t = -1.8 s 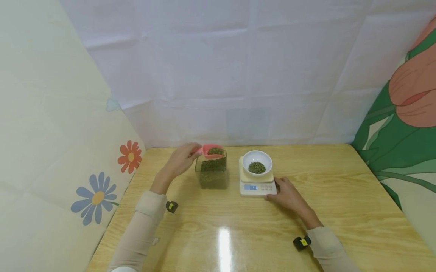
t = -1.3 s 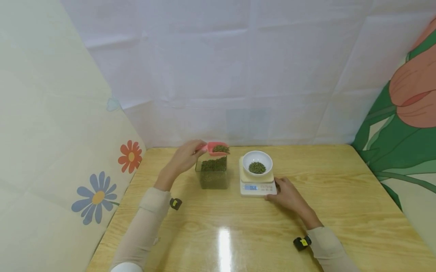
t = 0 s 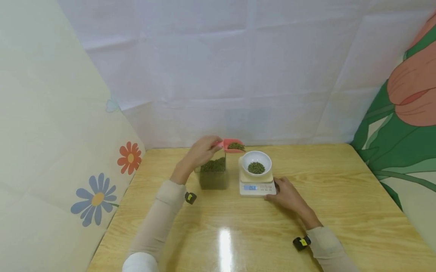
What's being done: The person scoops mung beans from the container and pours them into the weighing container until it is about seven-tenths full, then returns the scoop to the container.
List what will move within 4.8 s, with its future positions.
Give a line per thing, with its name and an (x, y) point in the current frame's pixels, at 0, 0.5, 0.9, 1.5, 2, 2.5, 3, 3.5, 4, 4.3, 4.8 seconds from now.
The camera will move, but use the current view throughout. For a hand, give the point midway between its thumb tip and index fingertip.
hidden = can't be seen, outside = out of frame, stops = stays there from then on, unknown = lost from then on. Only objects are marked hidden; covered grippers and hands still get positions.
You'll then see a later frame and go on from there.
pink plastic scoop: (232, 146) (237, 147) (241, 149) (243, 152) (244, 155) (245, 155) (244, 155) (243, 155) (239, 155) (235, 153) (225, 152)
left hand: (225, 145) (230, 145) (233, 148) (237, 151) (239, 152) (240, 152) (240, 152) (238, 152) (233, 152) (228, 152) (217, 152)

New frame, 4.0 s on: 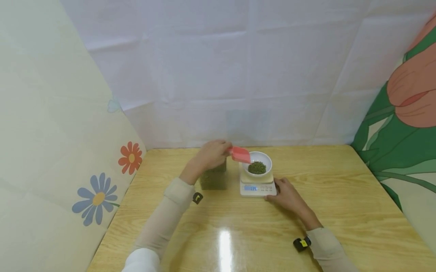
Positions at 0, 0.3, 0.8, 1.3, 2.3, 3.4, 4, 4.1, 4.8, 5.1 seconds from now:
pink plastic scoop: (240, 155) (236, 154) (226, 152) (218, 152) (207, 155) (206, 160) (208, 162) (208, 162) (210, 162) (212, 163)
left hand: (233, 153) (228, 153) (218, 152) (211, 152) (200, 152) (201, 159) (204, 160) stops

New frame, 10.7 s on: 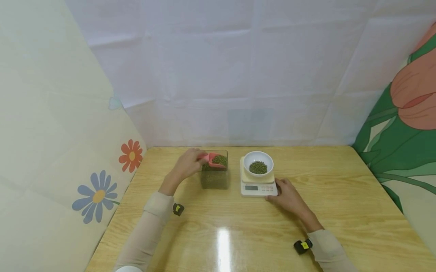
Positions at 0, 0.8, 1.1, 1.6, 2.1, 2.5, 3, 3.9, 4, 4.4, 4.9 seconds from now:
pink plastic scoop: (215, 160) (215, 159) (214, 158) (212, 157) (212, 155) (212, 152) (214, 151) (219, 148) (221, 147) (224, 146) (227, 146)
left hand: (209, 159) (208, 158) (206, 157) (204, 156) (202, 155) (203, 153) (204, 151) (211, 148) (212, 148) (215, 147) (218, 146)

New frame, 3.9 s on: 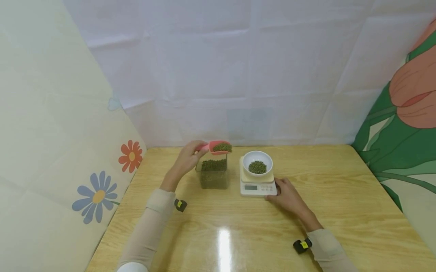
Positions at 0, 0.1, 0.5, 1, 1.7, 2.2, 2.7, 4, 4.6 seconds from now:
pink plastic scoop: (219, 148) (220, 147) (223, 146) (226, 146) (233, 146) (236, 147) (239, 148) (241, 152) (243, 154)
left hand: (210, 148) (211, 148) (214, 147) (217, 146) (225, 146) (229, 146) (232, 147) (236, 151) (238, 152)

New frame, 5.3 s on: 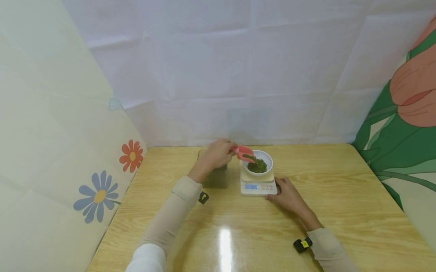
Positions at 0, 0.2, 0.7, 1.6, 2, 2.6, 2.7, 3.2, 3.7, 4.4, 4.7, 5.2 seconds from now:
pink plastic scoop: (245, 154) (245, 154) (246, 154) (242, 153) (239, 152) (229, 151) (228, 151) (218, 150) (211, 151) (206, 155) (206, 157) (207, 160)
left hand: (240, 151) (241, 152) (240, 151) (238, 151) (233, 150) (223, 150) (221, 150) (211, 150) (203, 149) (199, 152) (201, 156) (201, 159)

